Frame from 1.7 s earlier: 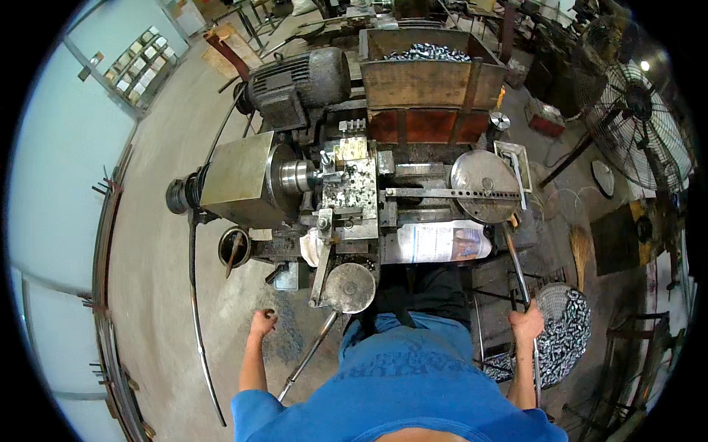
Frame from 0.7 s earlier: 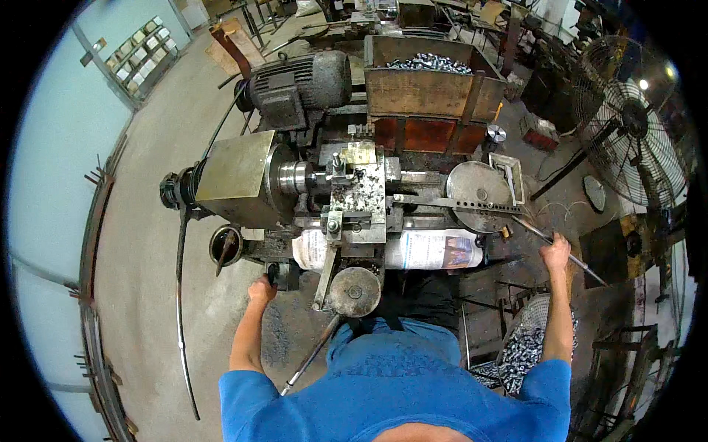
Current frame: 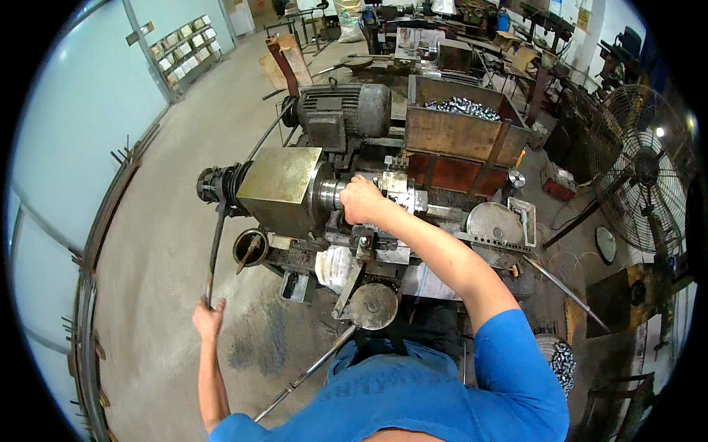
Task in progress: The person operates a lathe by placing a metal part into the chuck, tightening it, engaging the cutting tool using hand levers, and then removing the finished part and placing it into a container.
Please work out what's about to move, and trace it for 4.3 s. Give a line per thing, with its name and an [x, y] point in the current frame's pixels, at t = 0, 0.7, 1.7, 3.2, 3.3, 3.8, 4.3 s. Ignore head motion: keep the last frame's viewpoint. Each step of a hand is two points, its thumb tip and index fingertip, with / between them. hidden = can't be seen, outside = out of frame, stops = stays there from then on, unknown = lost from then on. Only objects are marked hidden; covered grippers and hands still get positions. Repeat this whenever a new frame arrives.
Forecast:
long curved chuck lever: [209, 296] [221, 275] [204, 276] [223, 301] [226, 300] [186, 285] [194, 294]
left hand: [221, 301]/[205, 298] [231, 292]/[228, 293] [212, 289]/[212, 293] [235, 326]/[225, 323] [232, 327]/[224, 324] [187, 291]/[183, 283] [280, 288]/[280, 285]
right hand: [353, 214]/[353, 206] [437, 146]/[441, 118] [533, 363]/[534, 364] [356, 207]/[362, 199] [350, 199]/[357, 193] [352, 204]/[350, 194] [528, 268]/[529, 253]

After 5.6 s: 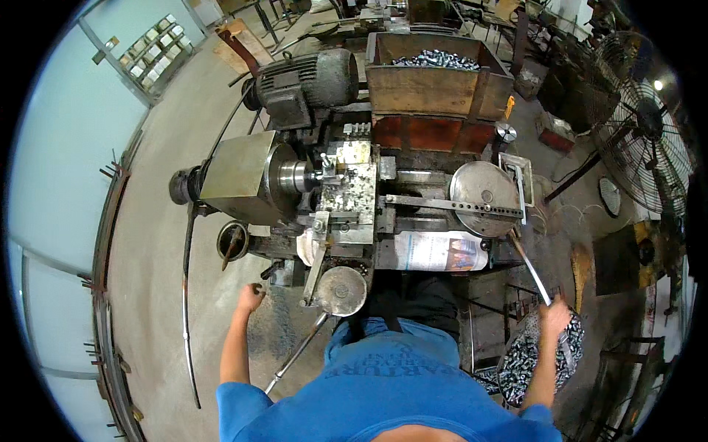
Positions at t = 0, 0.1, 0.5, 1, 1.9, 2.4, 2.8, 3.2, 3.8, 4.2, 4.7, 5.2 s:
long steel feed lever with perforated bar: [531, 271] [550, 256] [556, 238] [563, 239] [563, 239] [563, 239] [563, 239] [563, 239] [563, 239] [563, 239] hidden hidden
long curved chuck lever: [185, 298] [185, 298] [185, 298] [185, 298] [204, 288] [199, 240] [200, 239] [200, 238] [208, 286] [212, 311] [216, 297] [181, 291]
small metal part: hidden hidden hidden hidden hidden hidden hidden hidden [457, 244] [405, 198] [336, 142] [342, 137]
left hand: [263, 293]/[259, 286] [265, 276]/[259, 268] [286, 273]/[276, 275] [285, 282]/[279, 278] [216, 300]/[211, 305] [211, 281]/[211, 280] [213, 278]/[211, 278] [210, 281]/[207, 280] [221, 286]/[218, 287] [223, 318]/[217, 317] [229, 319]/[224, 319] [182, 309]/[181, 306]
right hand: [546, 307]/[556, 302] [567, 281]/[576, 273] [541, 257]/[558, 237] [443, 198]/[439, 171] [324, 190]/[326, 178] [385, 170]/[389, 134] [525, 330]/[531, 330] [529, 344]/[533, 343] [476, 275]/[469, 256] [326, 191]/[328, 183] [312, 167]/[320, 159] [319, 161]/[320, 154]

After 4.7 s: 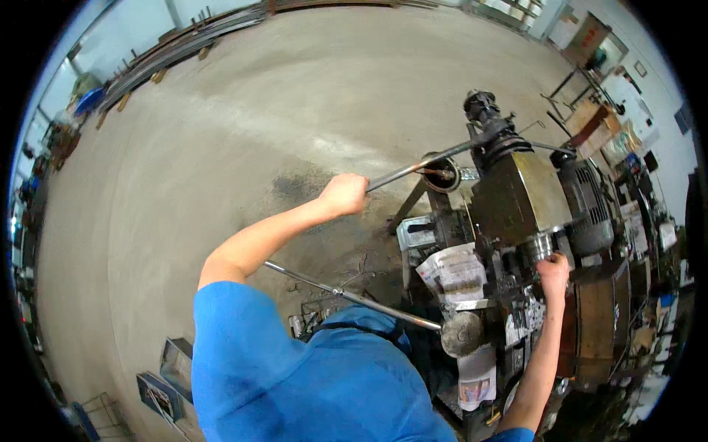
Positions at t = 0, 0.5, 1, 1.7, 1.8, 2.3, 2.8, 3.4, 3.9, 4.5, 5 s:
long steel feed lever with perforated bar: hidden hidden hidden outside outside [455, 438] outside outside stops
long curved chuck lever: [387, 179] [363, 122] [364, 140] [364, 140] [364, 140] [364, 140] [364, 140] [364, 140] [391, 135] [377, 159] [397, 134]
short black switch handle: hidden hidden [413, 198] [401, 211] [401, 211] [401, 211] [400, 209] [402, 218] hidden hidden hidden
small metal part: [548, 259] [551, 263] [537, 258] [518, 252] [518, 252] [518, 252] [518, 252] [518, 252] [533, 256] [553, 261] hidden
left hand: [364, 198]/[358, 190] [339, 125]/[340, 122] [409, 213]/[409, 202] [390, 213]/[395, 203] [376, 213]/[380, 204] [370, 218]/[378, 215] [401, 216]/[408, 205] [400, 228]/[401, 218] [410, 134]/[413, 127] [383, 175]/[376, 169] [394, 165]/[387, 161]
right hand: [545, 262]/[548, 264] [546, 264]/[550, 261] [557, 338]/[562, 327] outside outside outside outside outside [529, 284]/[536, 275] [557, 291]/[564, 290] [506, 390]/[521, 386]

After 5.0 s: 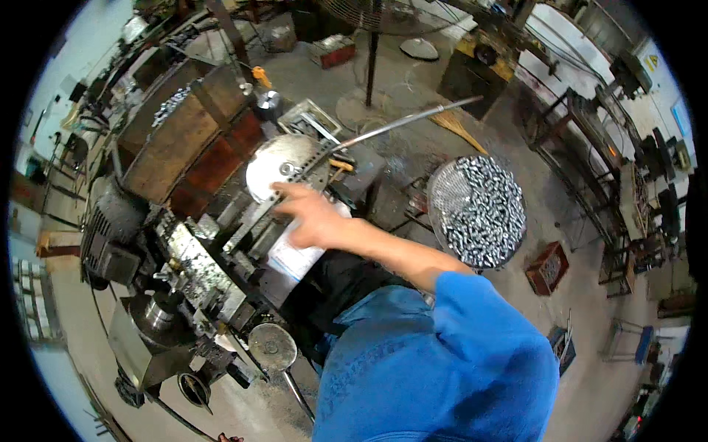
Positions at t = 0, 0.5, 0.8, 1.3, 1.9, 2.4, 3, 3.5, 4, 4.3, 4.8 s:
long steel feed lever with perforated bar: [393, 124] [393, 124] [393, 124] [393, 124] [393, 124] [393, 124] [393, 124] [401, 125] [393, 191] [389, 192] [394, 127]
long curved chuck lever: [199, 431] [193, 428] [198, 433] [217, 431] [235, 437] outside outside stops
small metal part: hidden hidden hidden [370, 174] [172, 283] stops
left hand: [218, 423]/[221, 426] [211, 417]/[214, 419] [212, 429]/[215, 431] [223, 426]/[223, 426] outside outside [246, 389]/[237, 389] [245, 384]/[238, 383] [281, 409]/[276, 407] [253, 389]/[248, 387] [250, 365]/[248, 373]
right hand: [292, 236]/[278, 214] [454, 218]/[459, 212] [440, 219]/[447, 213] [388, 196]/[373, 180] [187, 291]/[182, 283] [171, 300]/[171, 287] [225, 229]/[208, 216] [422, 129]/[421, 116] [427, 217]/[430, 201] [426, 221]/[430, 204] [407, 123]/[408, 113]

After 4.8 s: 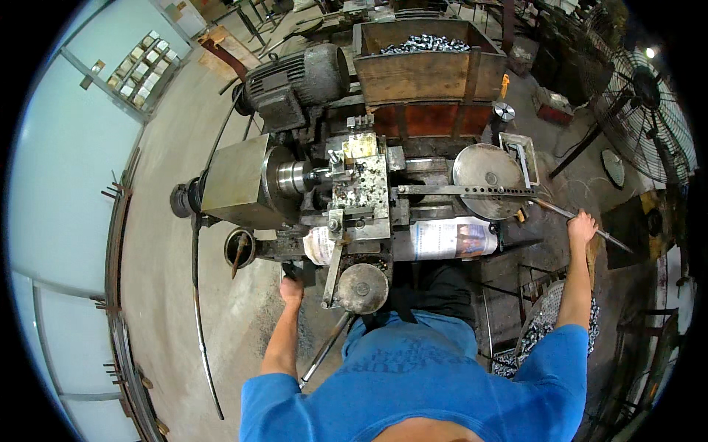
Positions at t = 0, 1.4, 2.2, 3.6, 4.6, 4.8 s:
long curved chuck lever: [197, 309] [216, 310] [205, 311] [215, 288] [206, 294] [224, 300]
left hand: [298, 276]/[290, 280] [206, 322]/[210, 321] [189, 321]/[188, 321] [225, 298]/[226, 298] [221, 298]/[220, 298] [233, 298]/[233, 300]
right hand: [576, 220]/[581, 213] [352, 182]/[347, 168] [343, 180]/[329, 167] [432, 122]/[427, 88] [540, 317]/[541, 319] [554, 312]/[557, 313]

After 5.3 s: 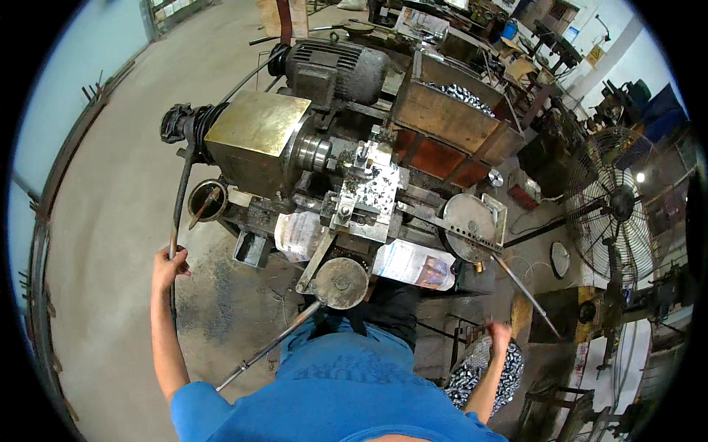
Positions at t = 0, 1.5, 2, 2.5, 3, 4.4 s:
long curved chuck lever: [174, 243] [173, 261] [167, 263] [131, 240] [131, 254] [131, 254]
small metal part: [490, 323] hidden hidden [330, 159] stops
left hand: [184, 250]/[184, 253] [179, 295]/[166, 285] [161, 294]/[153, 283] [137, 242]/[128, 235] [228, 249]/[229, 240] [225, 247]/[220, 233]
right hand: [489, 325]/[490, 330] [332, 178]/[335, 168] [327, 149]/[337, 152] [346, 159]/[345, 148] [504, 271]/[510, 254] [510, 280]/[526, 266]

